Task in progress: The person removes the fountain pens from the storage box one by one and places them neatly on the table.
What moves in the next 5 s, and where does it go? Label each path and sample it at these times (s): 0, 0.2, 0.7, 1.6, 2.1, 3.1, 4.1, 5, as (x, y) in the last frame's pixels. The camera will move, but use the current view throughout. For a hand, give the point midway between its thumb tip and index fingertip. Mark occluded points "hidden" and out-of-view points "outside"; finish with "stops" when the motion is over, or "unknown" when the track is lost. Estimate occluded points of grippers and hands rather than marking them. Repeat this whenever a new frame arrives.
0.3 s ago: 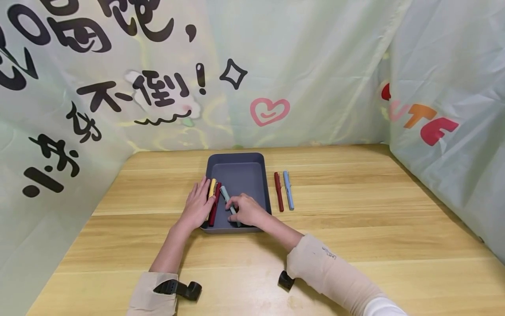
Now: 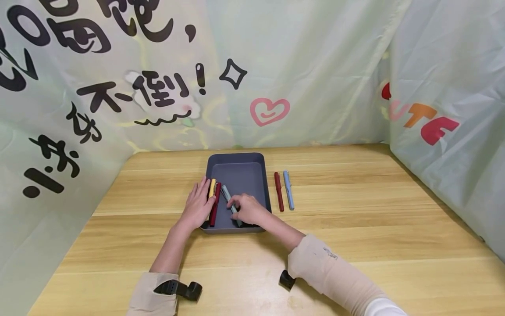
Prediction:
gray-green fountain pen: (231, 205) (233, 205) (233, 204) (241, 195) (256, 189) (287, 184) (299, 187) (301, 190)
right hand: (232, 214) (233, 212) (235, 211) (244, 202) (259, 196) (292, 190) (303, 192) (305, 193)

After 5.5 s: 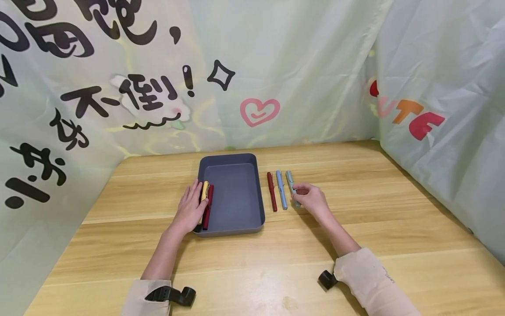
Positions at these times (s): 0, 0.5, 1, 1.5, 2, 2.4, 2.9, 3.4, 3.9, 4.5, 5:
right hand: (298, 193) (299, 194) (299, 193) (299, 192) (298, 192) (298, 191) (299, 190) (289, 187) (259, 187) (222, 197) (211, 208)

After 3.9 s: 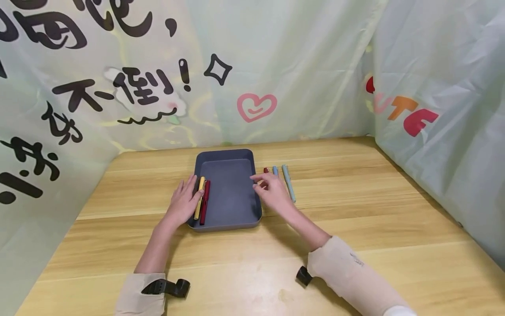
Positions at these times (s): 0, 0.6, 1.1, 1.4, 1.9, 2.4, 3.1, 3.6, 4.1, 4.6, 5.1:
glossy dark red fountain pen: (205, 203) (205, 203) (205, 203) (204, 203) (208, 202) (213, 200) (215, 200) (216, 200) (220, 194) (231, 187) (243, 184)
right hand: (256, 183) (219, 193) (208, 204) (207, 207) (208, 210) (213, 211) (216, 208) (217, 207) (223, 204) (234, 196) (245, 193)

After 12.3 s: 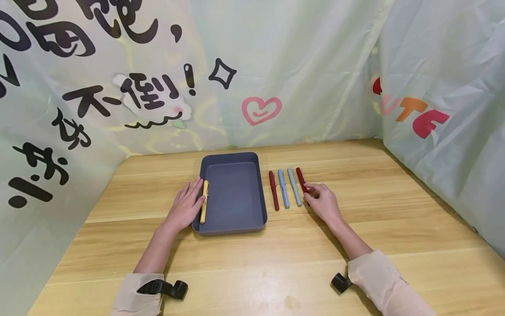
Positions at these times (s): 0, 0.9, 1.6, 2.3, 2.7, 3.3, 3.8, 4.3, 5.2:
yellow fountain pen: (204, 202) (204, 202) (204, 202) (204, 202) (204, 202) (204, 201) (210, 200) (214, 199) (217, 201)
right hand: (310, 191) (308, 189) (274, 189) (227, 197) (209, 204) (205, 211) (212, 211) (218, 212) (220, 214)

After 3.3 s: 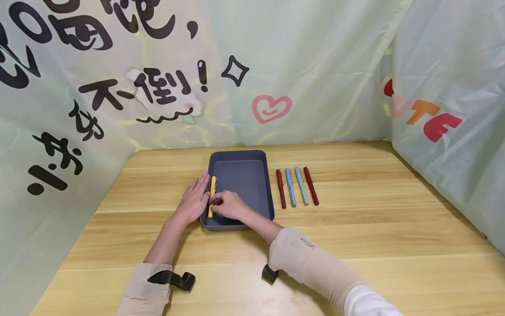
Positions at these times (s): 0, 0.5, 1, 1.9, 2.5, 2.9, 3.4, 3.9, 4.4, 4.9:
yellow fountain pen: (212, 197) (219, 196) (222, 195) (225, 197) (229, 193) (236, 190) (247, 186) (262, 183) (276, 181) (289, 180)
right hand: (213, 206) (220, 207) (226, 208) (228, 210) (233, 208) (240, 206) (252, 203) (267, 199) (282, 197) (295, 195)

